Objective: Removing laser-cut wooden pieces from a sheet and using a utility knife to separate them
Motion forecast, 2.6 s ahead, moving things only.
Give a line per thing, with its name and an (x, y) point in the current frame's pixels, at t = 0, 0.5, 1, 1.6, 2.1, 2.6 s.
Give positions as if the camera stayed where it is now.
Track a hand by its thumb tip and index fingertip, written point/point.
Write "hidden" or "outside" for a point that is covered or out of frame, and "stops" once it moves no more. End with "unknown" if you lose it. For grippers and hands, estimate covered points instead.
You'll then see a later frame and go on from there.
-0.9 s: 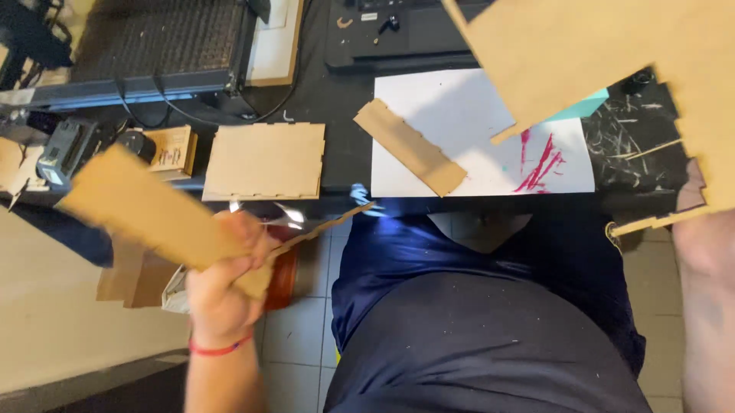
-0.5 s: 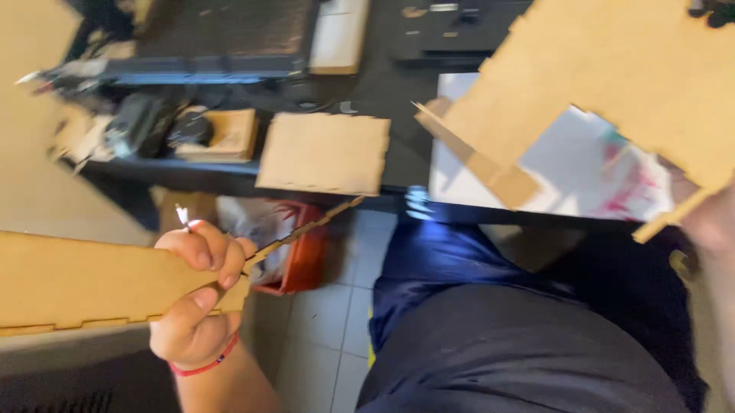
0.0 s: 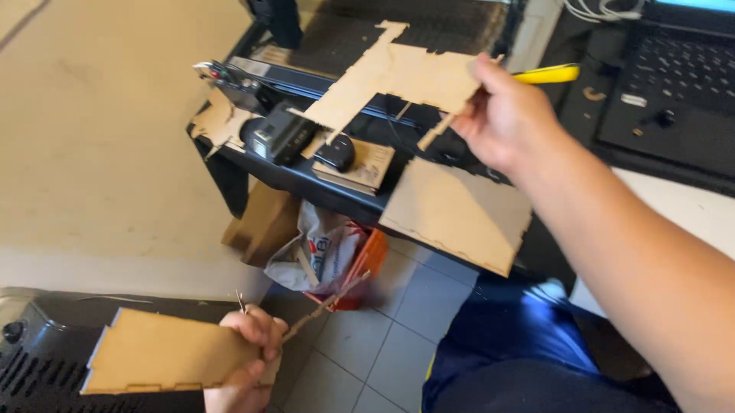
large irregular laser-cut wooden sheet: (396, 76) (405, 50) stops
rectangular notched wooden panel: (170, 353) (204, 282) (298, 227) (489, 282) (556, 259) (438, 219)
thin wooden scrap strip: (327, 304) (325, 254) (460, 219) (674, 299) hidden hidden
yellow utility knife: (540, 75) (527, 85) (619, 238) outside outside hidden
left hand: (259, 370)/(255, 343) (273, 302)/(269, 285) (370, 272)/(370, 249) (578, 347)/(556, 317) (630, 320)/(617, 320) (506, 303)/(519, 301)
right hand: (475, 62)/(475, 67) (492, 56)/(484, 49) (573, 237)/(543, 222) (708, 320)/(726, 301) outside unknown

